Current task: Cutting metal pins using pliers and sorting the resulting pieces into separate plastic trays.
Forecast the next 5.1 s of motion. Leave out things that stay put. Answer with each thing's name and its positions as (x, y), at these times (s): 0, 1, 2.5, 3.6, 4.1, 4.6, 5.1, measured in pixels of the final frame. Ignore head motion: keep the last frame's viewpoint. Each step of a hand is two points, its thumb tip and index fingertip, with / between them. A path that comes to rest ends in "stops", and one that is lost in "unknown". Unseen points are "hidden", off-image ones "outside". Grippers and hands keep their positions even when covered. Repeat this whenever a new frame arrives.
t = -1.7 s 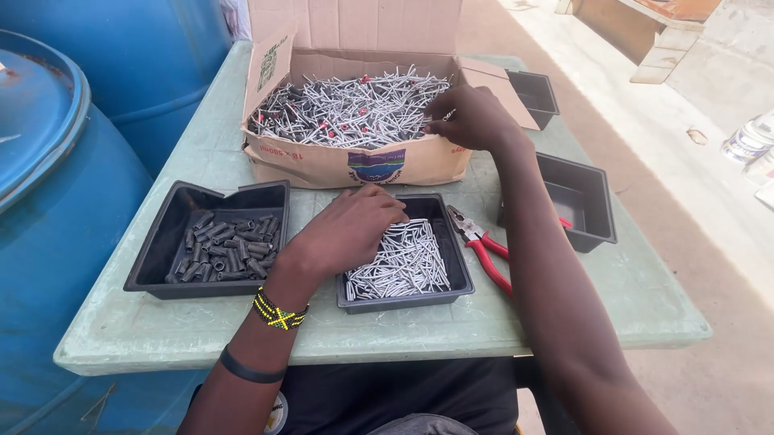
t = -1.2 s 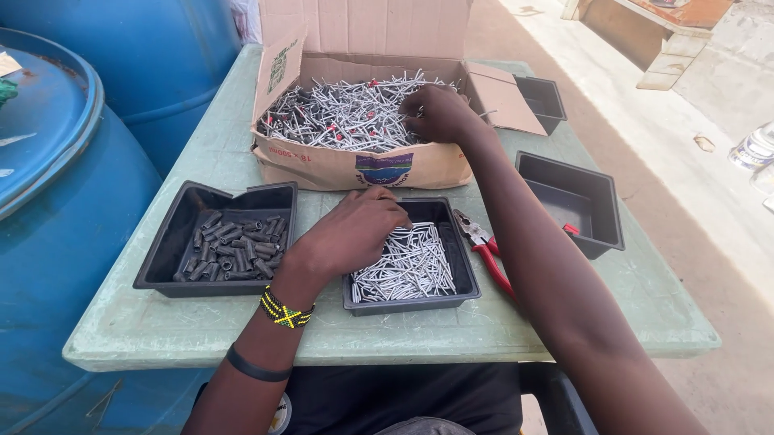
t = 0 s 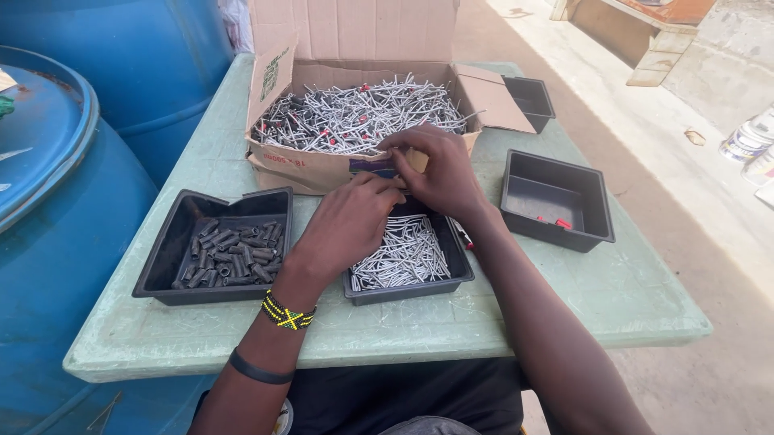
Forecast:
long hooked metal pin: hidden hidden hidden hidden hidden (403, 86) (400, 69)
left hand: (385, 207)/(403, 200) (384, 204)/(390, 217) (378, 156)/(389, 158) (341, 160)/(353, 151) (344, 167)/(359, 163) (350, 168)/(365, 164) (350, 171)/(366, 169)
right hand: (392, 149)/(377, 146) (403, 134)/(403, 105) (400, 130)/(408, 132) (362, 129)/(363, 101) (379, 131)/(372, 112) (401, 87)/(398, 81) (410, 67)/(410, 55)

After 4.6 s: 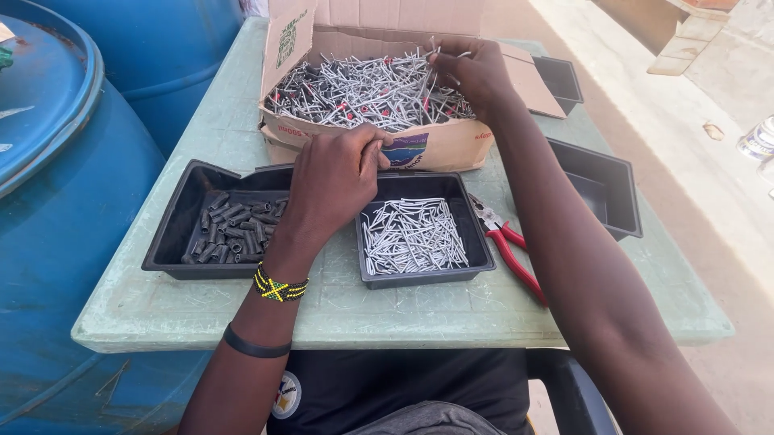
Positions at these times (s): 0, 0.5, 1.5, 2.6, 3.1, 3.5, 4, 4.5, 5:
red-handled pliers: (497, 231) (497, 231) (497, 231) (497, 231) (497, 231) (500, 231) (541, 191) (535, 185) (466, 200)
long hooked metal pin: (432, 58) (430, 39) (420, 54) hidden (427, 135) (419, 138) (416, 134) (410, 128) (383, 131)
left hand: (376, 145)/(391, 141) (376, 148)/(391, 147) (379, 149)/(393, 147) (382, 146)/(395, 144) (419, 149)/(425, 150) (408, 145)/(413, 160) (406, 148)/(406, 165) (394, 141)/(367, 176) (369, 135)/(344, 174)
right hand: (430, 60)/(426, 52) (442, 37)/(442, 24) (432, 54)/(434, 47) (445, 51)/(455, 41) (484, 125)/(492, 101) (508, 271)/(519, 223) (559, 207)/(552, 215) (573, 222)/(510, 190) (498, 230)/(452, 215)

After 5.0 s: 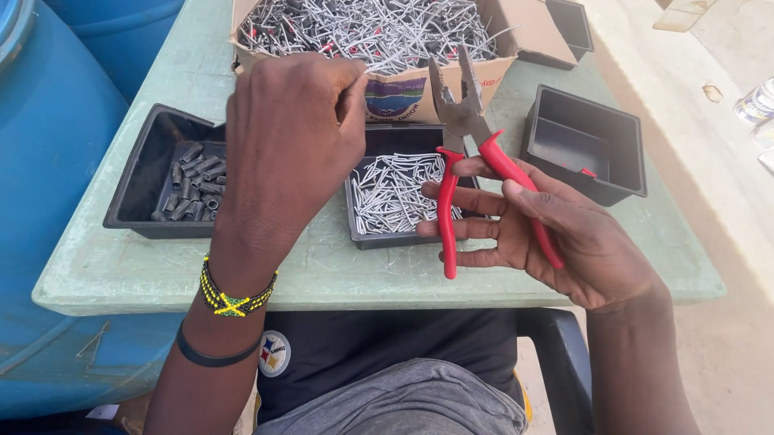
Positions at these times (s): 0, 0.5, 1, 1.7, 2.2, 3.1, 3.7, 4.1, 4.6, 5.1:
red-handled pliers: (470, 152) (454, 157) (460, 144) (462, 161) (457, 164) (449, 162) (468, 158) (509, 134) (500, 135) (480, 146)
long hooked metal pin: (375, 69) (409, 102) (433, 106) (456, 109) (460, 109) (407, 94) hidden hidden hidden hidden
left hand: (358, 74)/(328, 121) (380, 103)/(384, 118) (397, 118)/(386, 139) (383, 128)/(388, 138) (386, 145)/(392, 153) (374, 94)/(371, 126) (382, 100)/(362, 132) (378, 94)/(370, 117) (395, 39)/(410, 50) (415, 58)/(392, 93)
right hand: (507, 186)/(453, 170) (484, 186)/(440, 170) (471, 167)/(447, 166) (455, 173)/(431, 184) (437, 174)/(439, 211) (454, 174)/(395, 172) (478, 164)/(414, 165) (522, 139)/(452, 142) (506, 140)/(447, 143) (488, 155)/(437, 160)

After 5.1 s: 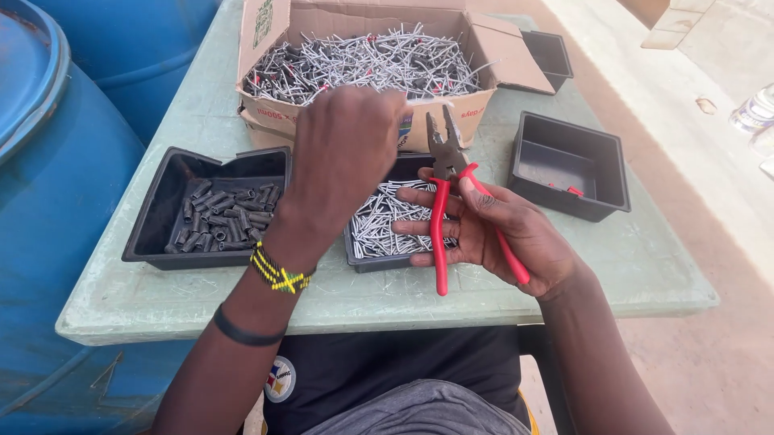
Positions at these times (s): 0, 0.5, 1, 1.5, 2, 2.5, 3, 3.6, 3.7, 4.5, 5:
red-handled pliers: (453, 176) (445, 188) (440, 192) (433, 194) (437, 195) (438, 193) (448, 194) (436, 191) (438, 190) (437, 196) (444, 220)
bent metal pin: hidden (416, 143) (422, 157) (423, 161) (428, 155) (431, 152) (443, 149) (430, 145) (428, 144) (405, 126) (385, 186)
left hand: (398, 99)/(380, 131) (398, 150)/(384, 165) (410, 188)/(397, 166) (399, 180)/(398, 162) (399, 176)/(399, 161) (402, 165)/(405, 158) (432, 173)/(417, 150) (419, 149)/(405, 163) (406, 157)/(416, 155) (392, 135)/(380, 145) (374, 174)/(355, 190)
right hand: (464, 182)/(421, 188) (451, 196)/(406, 184) (443, 204)/(406, 202) (432, 199)/(395, 221) (425, 204)/(407, 236) (418, 208)/(411, 234) (424, 194)/(408, 244) (430, 198)/(398, 219) (435, 196)/(392, 209) (438, 194)/(390, 222) (430, 233)/(455, 277)

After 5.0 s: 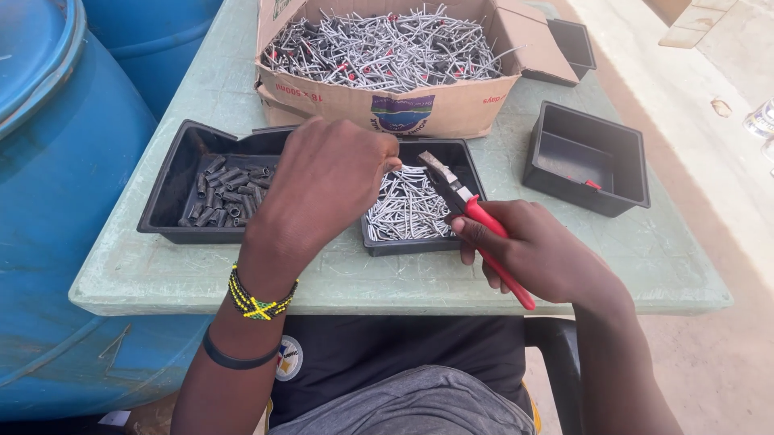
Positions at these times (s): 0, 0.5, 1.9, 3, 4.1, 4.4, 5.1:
red-handled pliers: (467, 205) (475, 180) (514, 140) (473, 176) (462, 188) (469, 184) (468, 184)
black tray of black sleeves: (226, 182) (226, 182) (226, 182) (243, 179) stops
bent metal pin: (406, 168) (434, 118) hidden hidden hidden hidden hidden
bent metal pin: hidden hidden hidden (452, 98) (447, 140) (459, 139) (453, 143)
left hand: (396, 156)/(376, 171) (422, 120)/(420, 116) (392, 44)/(413, 57) (428, 109)/(430, 98) (426, 137)/(425, 147) (431, 136)/(431, 144) (433, 152)/(421, 157)
right hand: (451, 218)/(474, 264) (478, 191)/(430, 196) (520, 144)/(463, 140) (475, 190)/(432, 171) (460, 195)/(428, 199) (472, 189)/(433, 187) (454, 188)/(449, 219)

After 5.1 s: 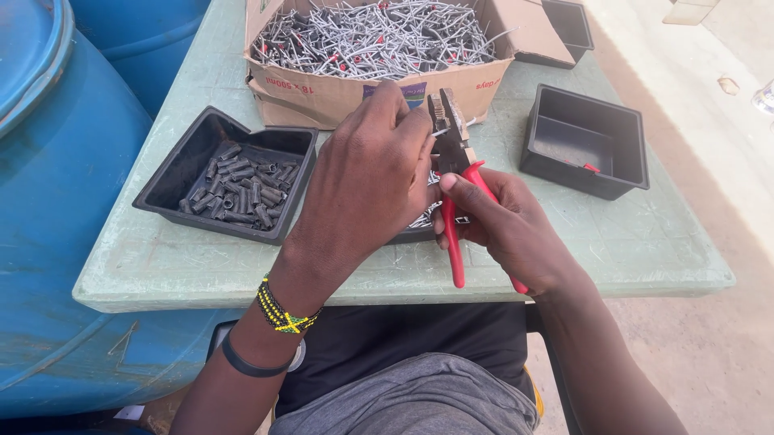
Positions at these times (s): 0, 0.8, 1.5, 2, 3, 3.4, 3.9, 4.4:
red-handled pliers: (458, 173) (441, 174) (448, 171) (448, 169) (444, 162) (437, 171) (442, 162) (452, 164)
bent metal pin: (441, 132) (429, 125) (442, 120) (443, 118) (424, 124) (426, 123) (429, 122) (431, 118)
left hand: (422, 142)/(409, 147) (406, 177)/(396, 150) (415, 121)/(405, 138) (422, 117)/(409, 133) (400, 116)/(402, 132) (410, 111)/(406, 129) (416, 102)/(416, 124) (407, 94)/(416, 119)
right hand: (445, 177)/(441, 208) (418, 185)/(412, 230) (428, 181)/(430, 222) (428, 172)/(415, 226) (446, 162)/(385, 180) (425, 174)/(387, 199) (442, 164)/(377, 162) (459, 238)/(396, 173)

